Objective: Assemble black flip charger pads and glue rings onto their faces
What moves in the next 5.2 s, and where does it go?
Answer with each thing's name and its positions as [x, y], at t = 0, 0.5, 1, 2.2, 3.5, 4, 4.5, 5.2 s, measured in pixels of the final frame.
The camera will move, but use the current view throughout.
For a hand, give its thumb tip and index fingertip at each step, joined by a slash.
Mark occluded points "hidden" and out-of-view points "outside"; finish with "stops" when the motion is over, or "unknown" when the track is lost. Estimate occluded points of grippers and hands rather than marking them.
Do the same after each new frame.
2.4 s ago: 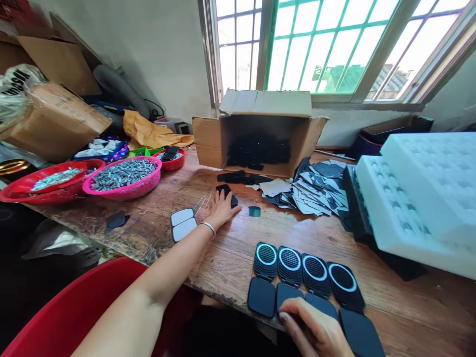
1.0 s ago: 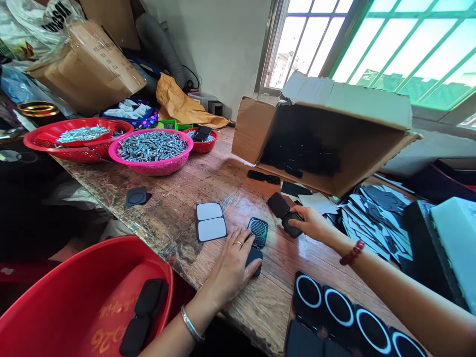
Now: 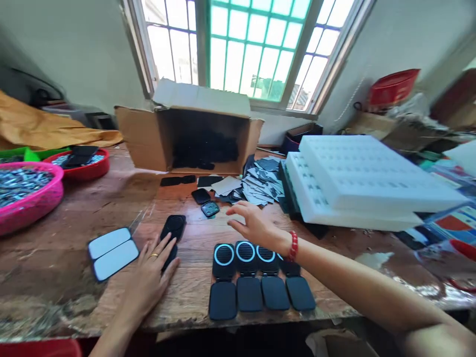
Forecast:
black flip charger pad: [170, 240] [172, 230] stops
black cover sticker with embossed circle: hidden hidden hidden hidden [223, 267] [207, 303] [141, 330] outside
white sticker backing sheet: hidden hidden hidden hidden [230, 280] [216, 266] [207, 259] [198, 262]
left hand: [177, 258]/[178, 239] [178, 249]/[175, 231] [207, 275]/[206, 254] [203, 271]/[205, 262] [216, 277]/[216, 271] [204, 284]/[203, 274] [191, 278]/[189, 272] [194, 283]/[192, 273]
right hand: [231, 218]/[227, 214] [310, 237]/[307, 242] [323, 267]/[323, 274] [248, 213]/[252, 209] [235, 255]/[234, 252] [228, 250]/[230, 261] [178, 327]/[161, 328] [216, 278]/[213, 276]

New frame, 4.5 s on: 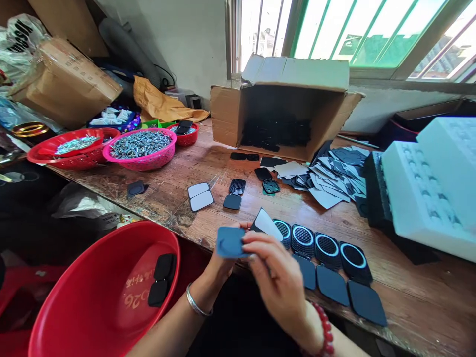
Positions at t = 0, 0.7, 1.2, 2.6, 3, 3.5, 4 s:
black flip charger pad with white ring: [277, 238] [277, 238] [277, 238] [277, 238] [286, 251] [269, 243] [251, 257]
black cover sticker with embossed circle: [233, 242] [215, 270] [218, 261] [219, 263] [246, 282] [238, 284] [205, 264]
black cover sticker with embossed circle: hidden [265, 242] [260, 247] [262, 229] [289, 243] [318, 238] [275, 243]
white sticker backing sheet: [266, 225] [261, 223] [258, 224] [195, 199] stops
left hand: [257, 231]/[253, 227] [265, 232]/[260, 227] [261, 223]/[258, 221] [266, 237]/[264, 228] [278, 253]/[283, 238] [266, 259]/[271, 242] [256, 255]/[255, 237]
right hand: [256, 252]/[245, 247] [278, 240]/[275, 238] [283, 248]/[271, 238] [285, 242]/[276, 237] [304, 240]/[301, 239] [326, 238]/[323, 242] [284, 240]/[286, 245]

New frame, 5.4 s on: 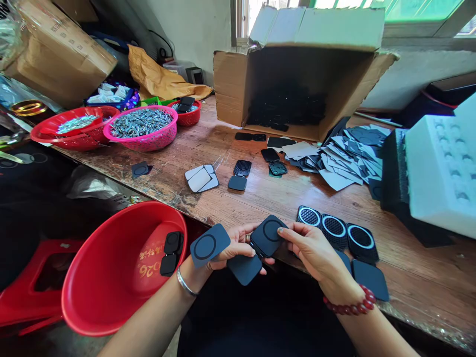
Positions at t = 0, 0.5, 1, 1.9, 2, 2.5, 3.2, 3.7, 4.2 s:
black flip charger pad with white ring: [254, 254] [255, 255] [256, 254] [257, 252] [257, 251] [259, 251] [266, 258] [263, 258] [213, 213]
black cover sticker with embossed circle: [210, 245] [210, 245] [210, 244] [211, 248] [212, 250] [213, 256] [214, 260] [212, 261] [179, 237]
black cover sticker with embossed circle: [269, 235] [270, 236] [270, 235] [270, 234] [271, 233] [271, 235] [280, 242] [276, 241] [218, 197]
left hand: [259, 257]/[274, 225] [260, 257]/[274, 225] [260, 256]/[274, 224] [265, 242]/[273, 221] [267, 241]/[273, 220] [271, 245]/[279, 220] [273, 252]/[281, 223] [270, 250]/[276, 227] [219, 202]/[218, 203]
right hand: [276, 228]/[279, 233] [275, 228]/[280, 234] [275, 228]/[282, 235] [276, 228]/[280, 237] [276, 228]/[280, 238] [281, 231]/[282, 238] [274, 231]/[280, 233] [285, 213]/[279, 230] [278, 220]/[270, 227]

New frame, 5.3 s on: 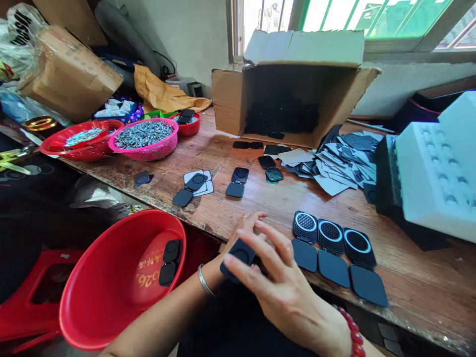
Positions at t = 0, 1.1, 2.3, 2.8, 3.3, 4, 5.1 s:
black flip charger pad with white ring: [305, 240] [310, 241] [262, 224] [261, 236] [275, 253] stops
black cover sticker with embossed circle: [238, 260] [326, 232] [287, 218] [289, 233] [289, 241] stops
left hand: [270, 237]/[267, 214] [318, 260]/[319, 246] [270, 238]/[260, 204] [266, 243]/[265, 229] [280, 251]/[281, 242] [278, 251]/[280, 245] [279, 247]/[280, 242]
right hand: [253, 269]/[227, 260] [352, 249]/[362, 245] [295, 218]/[298, 229] [299, 229]/[300, 237] [301, 236]/[301, 243] [295, 238]/[301, 249] [295, 238]/[300, 249]

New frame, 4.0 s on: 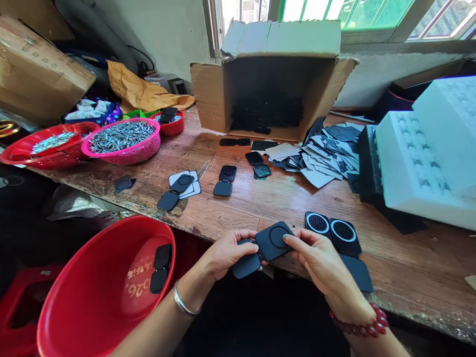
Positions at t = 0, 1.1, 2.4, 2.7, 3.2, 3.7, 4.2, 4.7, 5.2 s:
black flip charger pad with white ring: [257, 254] [258, 252] [262, 258] [262, 266] [174, 193] stops
black cover sticker with embossed circle: [274, 241] [275, 240] [278, 243] [275, 250] [180, 183] stops
left hand: [265, 249]/[268, 243] [266, 245]/[268, 239] [266, 249]/[271, 242] [268, 265]/[269, 266] [172, 187]/[171, 184] [234, 215]/[237, 210] [265, 220]/[266, 219] [262, 220]/[262, 218] [261, 219]/[263, 218]
right hand: [282, 234]/[289, 244] [282, 235]/[288, 245] [274, 238]/[282, 233] [279, 222]/[279, 242] [257, 242]/[259, 256] [280, 260]/[278, 268] [342, 233]/[336, 238] [334, 195]/[330, 197] [316, 183]/[320, 179]

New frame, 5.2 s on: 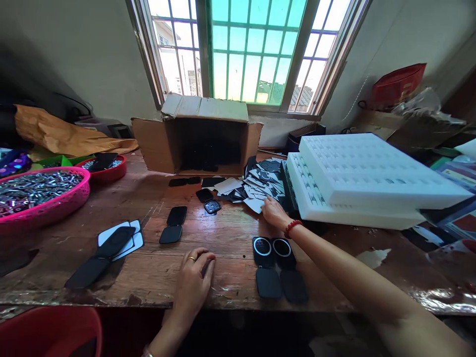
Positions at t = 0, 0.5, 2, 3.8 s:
right hand: [258, 210]/[260, 206] [262, 206]/[265, 203] [243, 191]/[242, 194] [189, 328]/[169, 325]

